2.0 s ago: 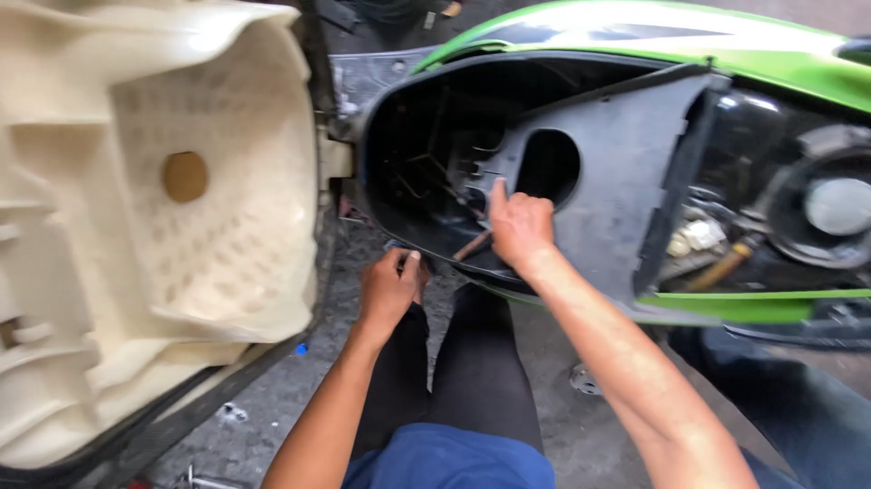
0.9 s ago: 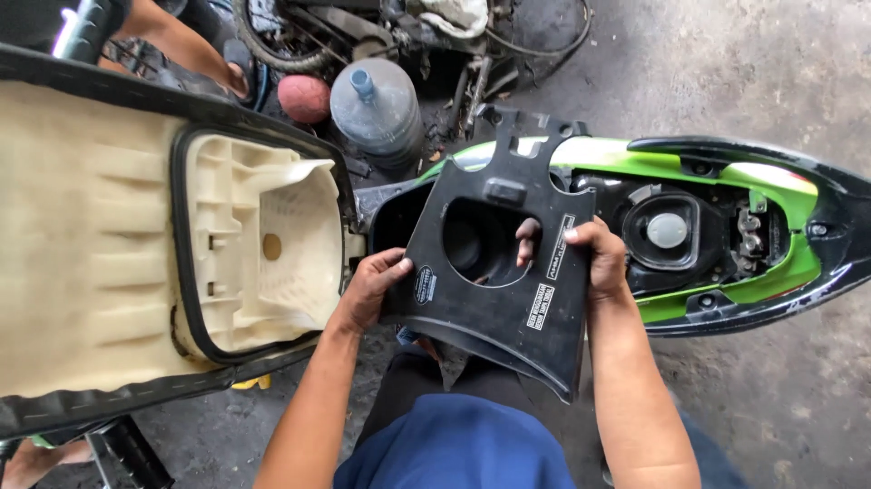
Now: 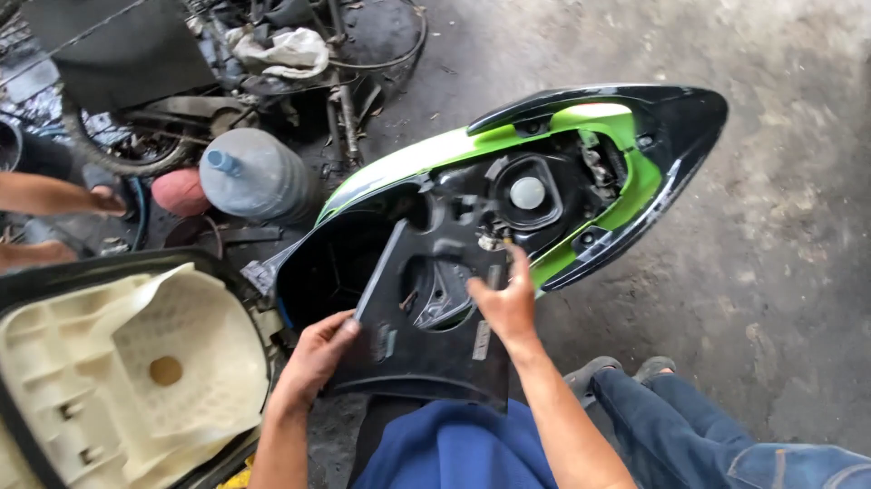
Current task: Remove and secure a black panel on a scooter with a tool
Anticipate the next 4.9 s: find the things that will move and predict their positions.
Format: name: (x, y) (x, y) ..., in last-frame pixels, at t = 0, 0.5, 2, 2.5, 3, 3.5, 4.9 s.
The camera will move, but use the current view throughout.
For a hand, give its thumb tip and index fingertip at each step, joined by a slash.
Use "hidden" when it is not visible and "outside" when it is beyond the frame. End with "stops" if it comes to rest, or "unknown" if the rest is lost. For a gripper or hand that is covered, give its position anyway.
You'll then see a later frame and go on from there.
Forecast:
black plastic panel with round opening: (438, 302) (542, 210) (538, 204) (510, 215) stops
left hand: (358, 323)/(372, 314) (480, 244)/(472, 232) (458, 231)/(441, 238) (369, 360)/(367, 359) (315, 356)/(313, 363) (338, 355)/(329, 357) (333, 344)/(333, 350)
right hand: (474, 281)/(503, 243) (581, 221)/(635, 219) (545, 219)/(594, 218) (512, 236)/(512, 227) (340, 316)/(339, 311) (348, 328)/(354, 331) (342, 329)/(349, 333)

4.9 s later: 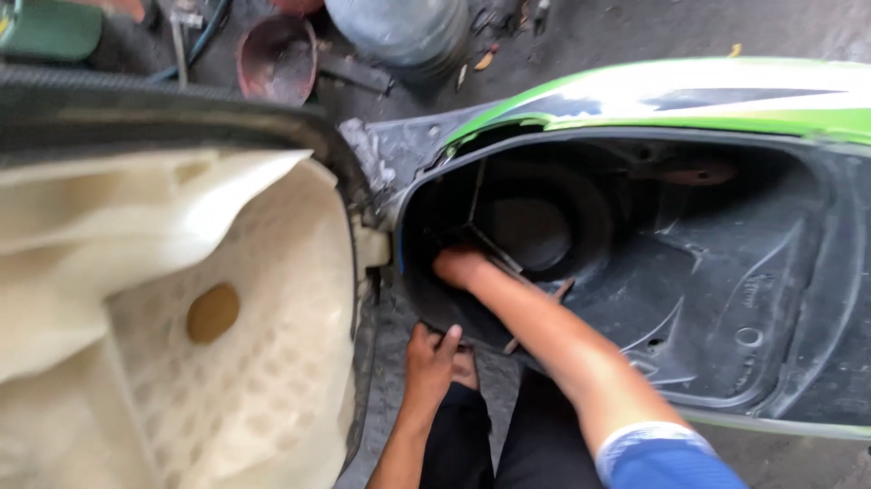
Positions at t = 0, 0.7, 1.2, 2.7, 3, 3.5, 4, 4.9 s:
small silver bolt: hidden hidden hidden (624, 264) (669, 314) (698, 340) (822, 312) hidden
left hand: (456, 327)/(446, 326) (458, 332)/(447, 328) (455, 333)/(449, 335) (617, 295)/(615, 263) (672, 316)/(658, 288) (687, 336)/(682, 325) (650, 398)/(639, 344) (646, 398)/(634, 337)
right hand: (441, 267)/(446, 273) (449, 259)/(453, 266) (436, 260)/(438, 263) (627, 254)/(625, 250) (684, 312)/(677, 303) (705, 350)/(701, 335) (824, 321)/(837, 306) (676, 345)/(674, 344)

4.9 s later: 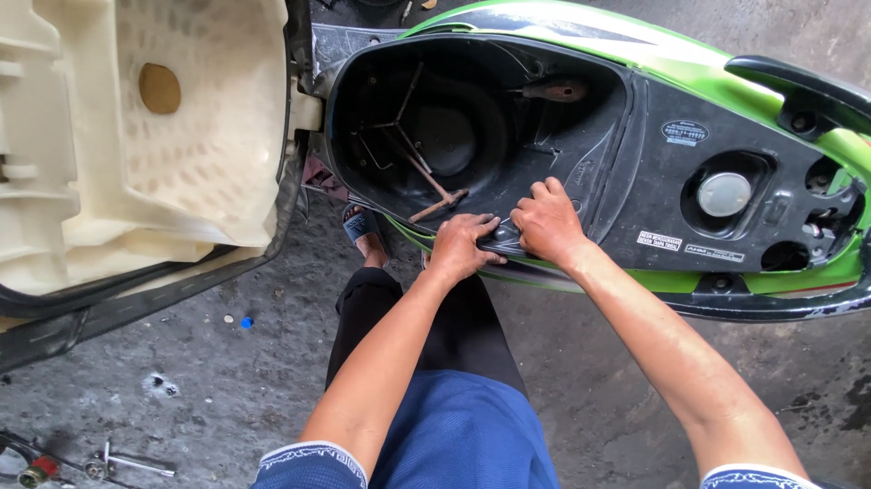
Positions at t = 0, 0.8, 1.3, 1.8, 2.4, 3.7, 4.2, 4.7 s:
left hand: (500, 264)/(499, 220) (500, 263)/(499, 220) (499, 263)/(500, 219) (499, 263)/(499, 220) (498, 263)/(499, 221) (494, 250)/(490, 218) (495, 259)/(486, 231) (479, 236)/(479, 219)
right hand: (525, 224)/(523, 223) (520, 222)/(523, 218) (519, 224)/(523, 217) (518, 220)/(521, 216) (514, 218)/(520, 214) (519, 218)/(520, 217) (419, 158)/(419, 147) (419, 155)/(420, 153)

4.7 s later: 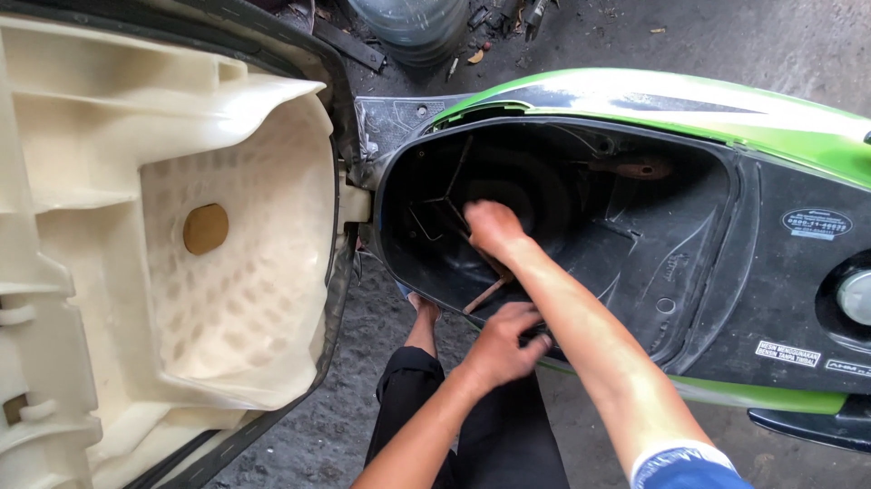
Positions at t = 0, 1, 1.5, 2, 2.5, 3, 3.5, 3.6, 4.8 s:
left hand: (550, 339)/(549, 320) (604, 178)/(612, 189) (582, 156)/(595, 119) (581, 129)/(589, 118) stops
right hand: (474, 227)/(475, 224) (629, 186)/(634, 179) (617, 159)/(619, 158) (618, 168)/(609, 167) (617, 169)/(610, 167) (622, 159)/(617, 160) stops

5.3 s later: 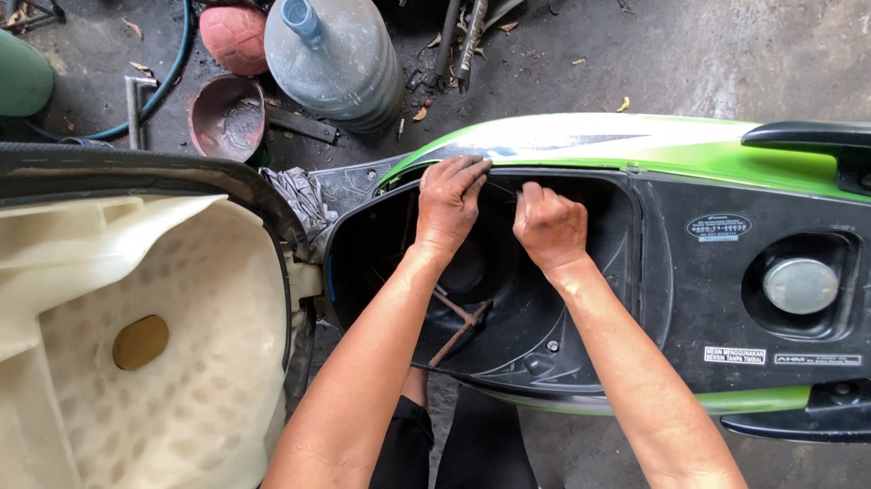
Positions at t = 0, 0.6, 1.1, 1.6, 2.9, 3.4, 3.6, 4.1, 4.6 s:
black plastic panel with round opening: (765, 285) (765, 285) (765, 285) (765, 285) (765, 285) (765, 285) (765, 285) (765, 285) (738, 279)
left hand: (486, 174)/(490, 163) (487, 174)/(491, 162) (486, 174)/(491, 163) (486, 173)/(490, 162) (485, 176)/(491, 162) (667, 312)/(673, 236) (664, 323)/(675, 245) (658, 317)/(680, 241) (669, 319)/(691, 243)
right hand: (528, 194)/(529, 199) (530, 193)/(531, 201) (528, 193)/(532, 201) (532, 193)/(533, 198) (531, 201)/(532, 205) (786, 326)/(813, 262) (768, 308)/(806, 255) outside outside

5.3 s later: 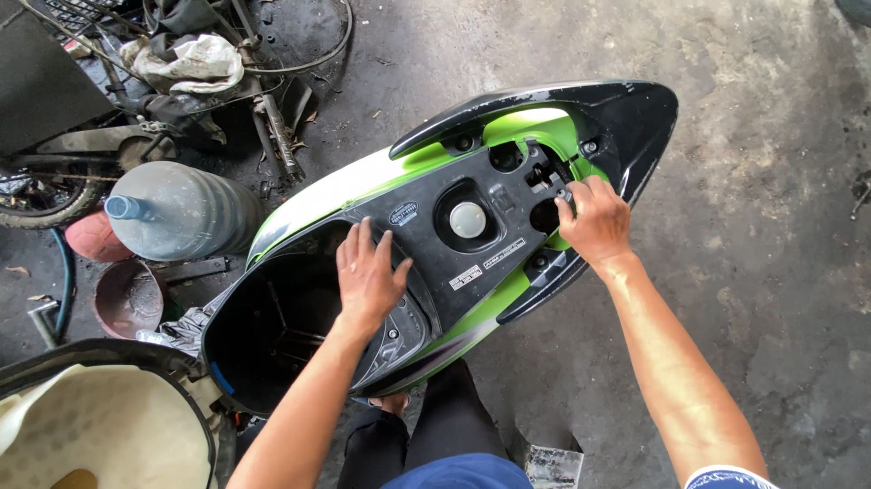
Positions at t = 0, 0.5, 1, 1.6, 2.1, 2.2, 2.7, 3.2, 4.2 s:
left hand: (409, 265)/(387, 232) (528, 171)/(512, 169) (522, 175)/(504, 176) (381, 295)/(365, 277) (429, 339)/(407, 310) (427, 339)/(407, 311) (435, 332)/(395, 299) (404, 279)/(346, 272) (403, 260)/(359, 244)
right hand: (558, 200)/(571, 190) (558, 200)/(570, 187) (554, 209)/(570, 187) (553, 199)/(565, 192) (561, 201)/(569, 188) (564, 205)/(568, 191) (566, 207)/(574, 194) (562, 202)/(571, 193) (446, 341)/(453, 342)

